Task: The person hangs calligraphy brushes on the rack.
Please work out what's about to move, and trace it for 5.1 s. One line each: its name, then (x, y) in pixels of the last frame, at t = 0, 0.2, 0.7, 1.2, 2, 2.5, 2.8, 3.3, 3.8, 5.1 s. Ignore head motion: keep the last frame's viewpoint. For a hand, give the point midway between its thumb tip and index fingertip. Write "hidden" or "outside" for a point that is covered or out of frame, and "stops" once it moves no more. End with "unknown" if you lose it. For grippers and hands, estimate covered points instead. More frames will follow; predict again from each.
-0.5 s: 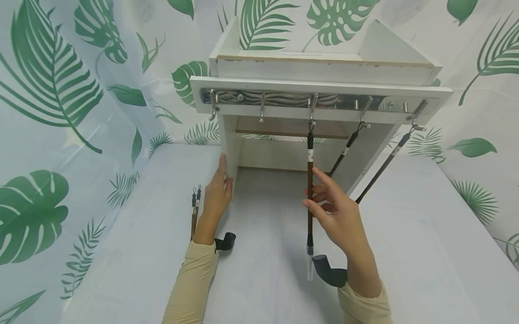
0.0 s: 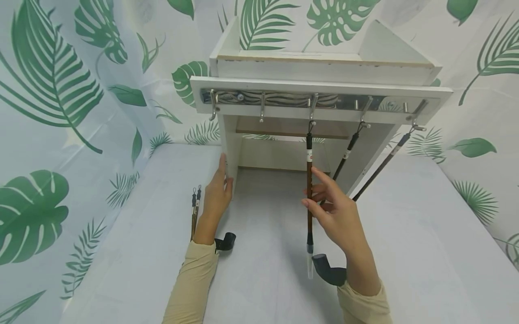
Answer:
brown calligraphy brush: (310, 198) (309, 197) (308, 192) (298, 173) stops
brown calligraphy brush: (192, 232) (192, 232) (192, 232) (192, 232) (192, 232) (192, 232) (192, 232) (192, 232) (192, 232) (191, 247)
left hand: (237, 166) (237, 166) (237, 166) (237, 167) (237, 166) (236, 167) (236, 167) (239, 173) (224, 190) (207, 215)
right hand: (316, 186) (315, 186) (317, 184) (329, 181) (409, 163) (415, 156) (398, 156) (370, 157) (371, 158) (372, 161)

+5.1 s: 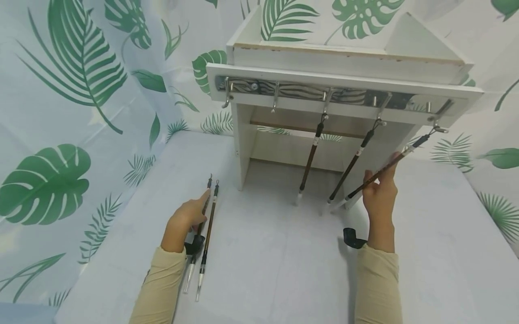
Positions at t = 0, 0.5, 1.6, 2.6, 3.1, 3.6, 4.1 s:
brown calligraphy brush: (199, 232) (197, 223) (188, 209) (200, 185) (203, 187) stops
left hand: (217, 204) (208, 195) (202, 182) (218, 168) (222, 169) stops

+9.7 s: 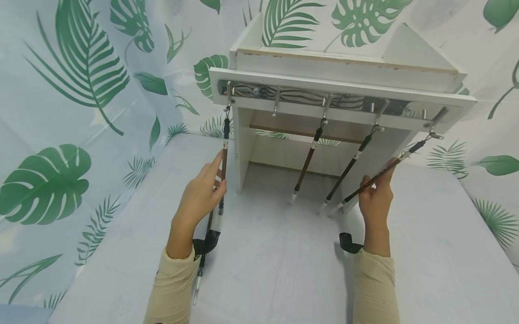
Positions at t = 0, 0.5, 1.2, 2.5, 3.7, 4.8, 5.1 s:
brown calligraphy brush: (223, 175) (229, 162) (232, 158) stops
brown calligraphy brush: (207, 237) (207, 237) (207, 237) (207, 237) (208, 228) (208, 200) (210, 188)
left hand: (233, 166) (239, 168) (239, 180) (222, 203) (224, 202) (221, 180) (222, 170)

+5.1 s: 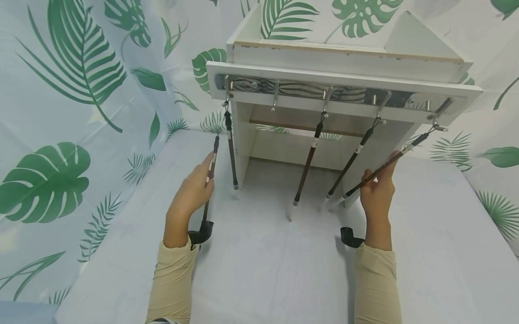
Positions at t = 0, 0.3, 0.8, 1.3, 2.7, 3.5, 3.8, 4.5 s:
brown calligraphy brush: (209, 184) (210, 176) (213, 170) (228, 167) (253, 169) (257, 168) (262, 165) (268, 160)
left hand: (222, 166) (221, 157) (221, 154) (236, 154) (265, 155) (268, 155) (271, 155) (275, 163)

